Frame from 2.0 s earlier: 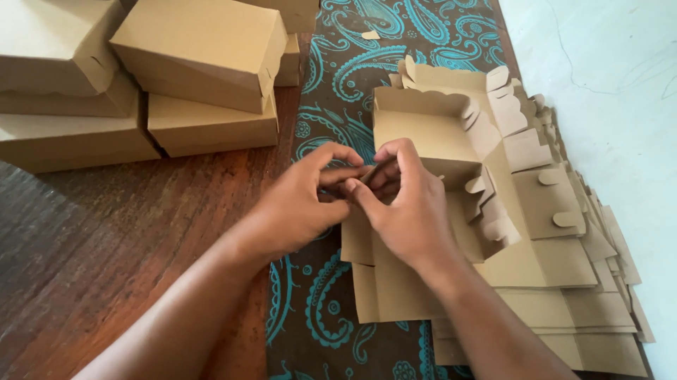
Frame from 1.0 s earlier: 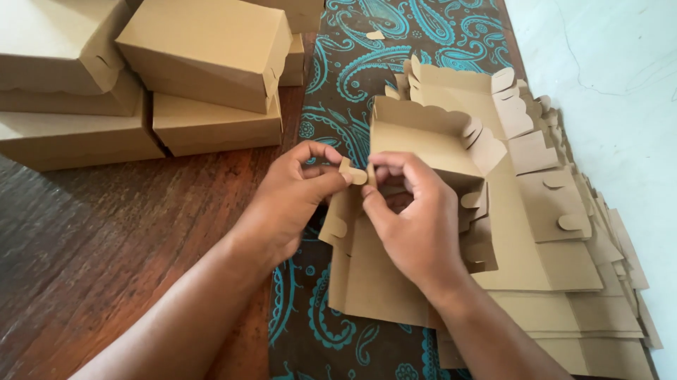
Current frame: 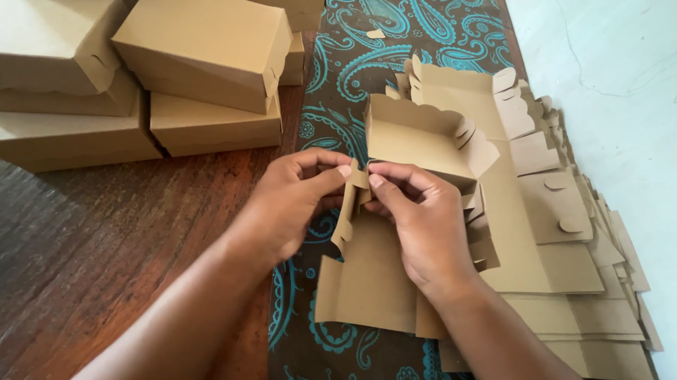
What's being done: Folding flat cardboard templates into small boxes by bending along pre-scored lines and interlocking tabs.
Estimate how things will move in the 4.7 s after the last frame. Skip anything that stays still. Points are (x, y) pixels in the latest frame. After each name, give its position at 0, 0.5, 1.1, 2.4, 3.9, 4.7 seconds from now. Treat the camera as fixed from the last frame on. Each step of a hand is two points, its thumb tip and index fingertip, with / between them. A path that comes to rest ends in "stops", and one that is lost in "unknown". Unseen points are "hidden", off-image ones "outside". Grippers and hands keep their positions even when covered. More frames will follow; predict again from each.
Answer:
brown cardboard box with scalloped lid: (410, 203) (413, 202) (409, 191) (399, 184) (399, 184) (397, 178)
left hand: (353, 171)/(354, 164) (349, 179)/(351, 188) (350, 188)/(343, 193) (465, 288)/(466, 251) (442, 270)/(452, 257) (324, 203)/(311, 176)
right hand: (372, 177)/(370, 165) (372, 181)/(373, 167) (352, 209)/(348, 182) (463, 241)/(460, 213) (471, 248)/(466, 237) (343, 277)/(357, 243)

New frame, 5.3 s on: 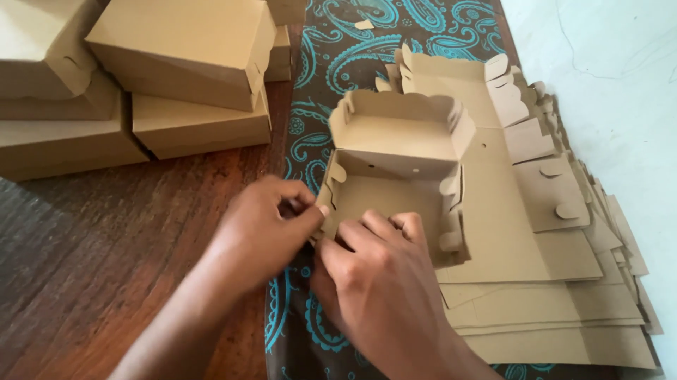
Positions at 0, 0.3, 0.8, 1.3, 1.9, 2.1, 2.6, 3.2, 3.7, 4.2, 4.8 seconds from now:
brown cardboard box with scalloped lid: (396, 179) (390, 174) (407, 166) (403, 161) (403, 162) (404, 163) (398, 161) (390, 154) (400, 175) (399, 178) (396, 181)
left hand: (318, 212)/(316, 222) (310, 199)/(303, 218) (342, 211)/(334, 219) (330, 191)/(332, 213) (339, 215)/(336, 219) (344, 216)/(339, 223) (335, 216)/(325, 224) (326, 104)/(326, 95) (313, 169)/(349, 126) (330, 225)/(355, 181) (332, 228)/(346, 189)
right hand: (321, 258)/(340, 273) (345, 252)/(358, 271) (333, 237)/(356, 240) (334, 233)/(344, 210) (356, 238)/(360, 225) (366, 236)/(360, 225) (365, 206)/(349, 193) (474, 89)/(469, 101) (466, 180)/(460, 139) (447, 238)/(453, 196) (453, 227)/(460, 198)

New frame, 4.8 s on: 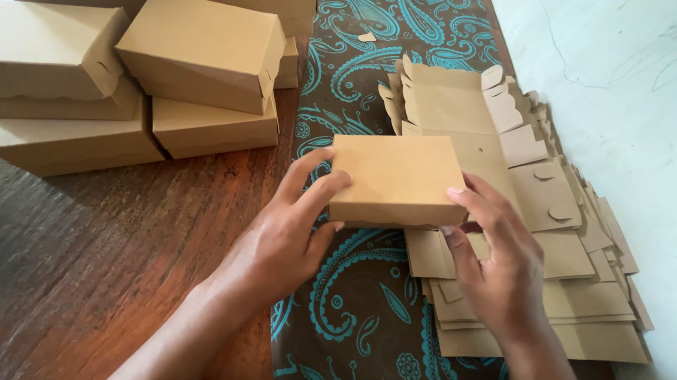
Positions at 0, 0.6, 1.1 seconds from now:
brown cardboard box with scalloped lid: (396, 178) (391, 180) (341, 200)
left hand: (335, 222)/(349, 185) (320, 220)/(345, 195) (338, 272)/(306, 228)
right hand: (448, 223)/(454, 195) (437, 236)/(441, 202) (398, 253)/(391, 238)

